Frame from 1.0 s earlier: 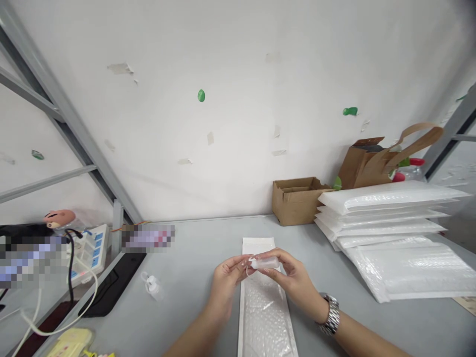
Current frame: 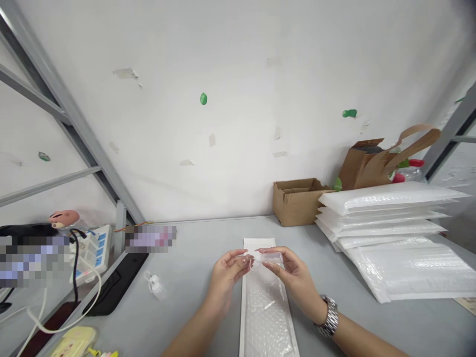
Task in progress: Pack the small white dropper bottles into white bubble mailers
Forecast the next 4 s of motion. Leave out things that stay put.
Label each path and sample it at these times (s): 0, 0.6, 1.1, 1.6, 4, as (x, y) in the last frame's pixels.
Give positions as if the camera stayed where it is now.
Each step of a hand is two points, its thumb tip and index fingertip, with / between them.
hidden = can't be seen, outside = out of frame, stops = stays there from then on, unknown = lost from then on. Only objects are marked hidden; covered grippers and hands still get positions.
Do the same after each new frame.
small white dropper bottle: (266, 258) (266, 259) (271, 243) (277, 243) hidden
white bubble mailer: (266, 307) (266, 307) (266, 307) (266, 301) (241, 306)
left hand: (248, 255)/(246, 253) (248, 256)/(244, 257) (247, 255)/(243, 249) (260, 274)/(253, 264) (250, 258)/(251, 264)
right hand: (266, 262)/(264, 254) (265, 262)/(264, 256) (273, 244)/(268, 249) (275, 243)/(273, 238) (225, 243)/(227, 247)

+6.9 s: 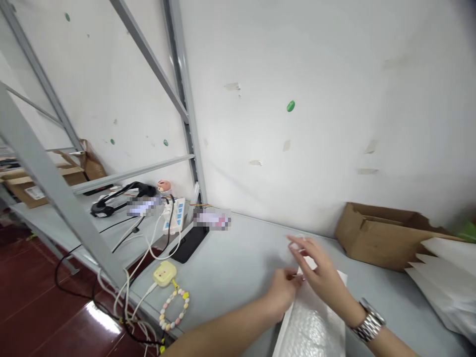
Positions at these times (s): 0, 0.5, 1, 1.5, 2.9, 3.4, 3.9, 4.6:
white bubble mailer: hidden (328, 324) (319, 326) (314, 326) (324, 231) (305, 237) (306, 245) (379, 231)
right hand: (294, 250)/(286, 237) (348, 263)/(348, 255) (337, 266)/(336, 276) (325, 273)/(335, 299) (343, 236)/(336, 227) (322, 230)/(317, 236) (317, 251)/(307, 252) (395, 238)/(407, 276)

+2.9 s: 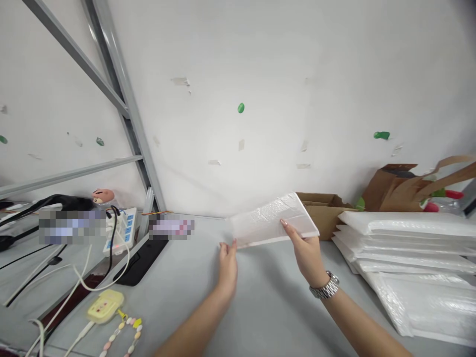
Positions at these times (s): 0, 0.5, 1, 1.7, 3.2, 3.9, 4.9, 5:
white bubble mailer: (274, 221) (251, 233) (255, 240) (312, 215) (222, 218) (250, 227) stops
left hand: (236, 239)/(229, 233) (272, 270)/(236, 231) (275, 279)/(252, 231) (271, 284)/(248, 238) (240, 231)/(236, 224) (233, 239)/(234, 233) (237, 250)/(240, 240) (239, 250)/(242, 240)
right hand: (285, 223)/(282, 216) (270, 221)/(267, 226) (268, 240)/(262, 242) (318, 218)/(326, 245) (247, 244)/(241, 226) (286, 237)/(271, 231) (266, 238)/(262, 232) (267, 240)/(263, 235)

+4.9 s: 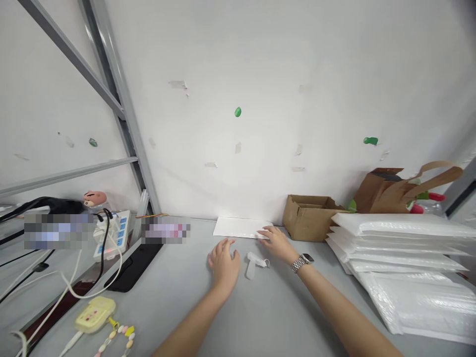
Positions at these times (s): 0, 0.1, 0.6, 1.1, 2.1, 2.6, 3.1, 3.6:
white bubble mailer: (399, 224) (399, 224) (399, 224) (399, 224) (288, 228) (240, 212) (252, 216) (266, 217)
left hand: (234, 253)/(237, 242) (236, 253)/(239, 243) (248, 254)/(252, 243) (253, 257)/(257, 248) (272, 280)/(247, 237) (246, 242)/(241, 239) (255, 253)/(239, 232) (255, 256)/(233, 225)
right hand: (262, 240)/(258, 235) (263, 242)/(259, 238) (323, 244)/(312, 228) (398, 234)/(387, 224) (277, 265)/(255, 260) (268, 242)/(269, 220) (247, 228)/(244, 221) (270, 212)/(265, 207)

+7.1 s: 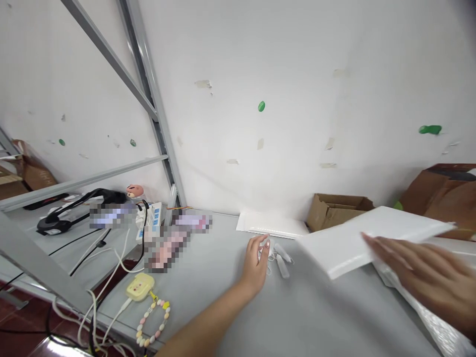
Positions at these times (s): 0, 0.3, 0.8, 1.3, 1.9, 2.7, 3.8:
white bubble mailer: (372, 238) (298, 232) (269, 212) (305, 211) (305, 212) (272, 224) (272, 224)
left hand: (268, 245)/(269, 237) (303, 291)/(275, 236) (270, 244)/(265, 234) (285, 279)/(259, 225) (281, 261)/(257, 232) (279, 262)/(260, 241) (292, 274)/(274, 237)
right hand: (392, 263)/(360, 248) (318, 259)/(295, 249) (288, 235)/(295, 211) (307, 213)/(314, 234) (306, 213)/(305, 223) (285, 242)/(280, 237) unknown

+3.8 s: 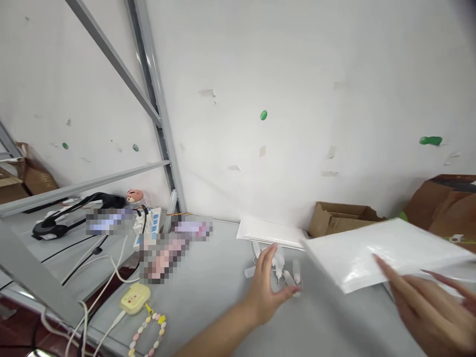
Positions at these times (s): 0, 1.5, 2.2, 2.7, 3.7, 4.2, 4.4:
white bubble mailer: hidden (234, 220) (328, 217) (275, 202) (316, 250) (307, 250) (297, 234)
left hand: (295, 288)/(276, 248) (239, 225)/(235, 216) (286, 230)/(279, 221) (266, 208)/(258, 196) (280, 244)/(277, 235) (257, 234)/(254, 230) (253, 238)/(255, 238)

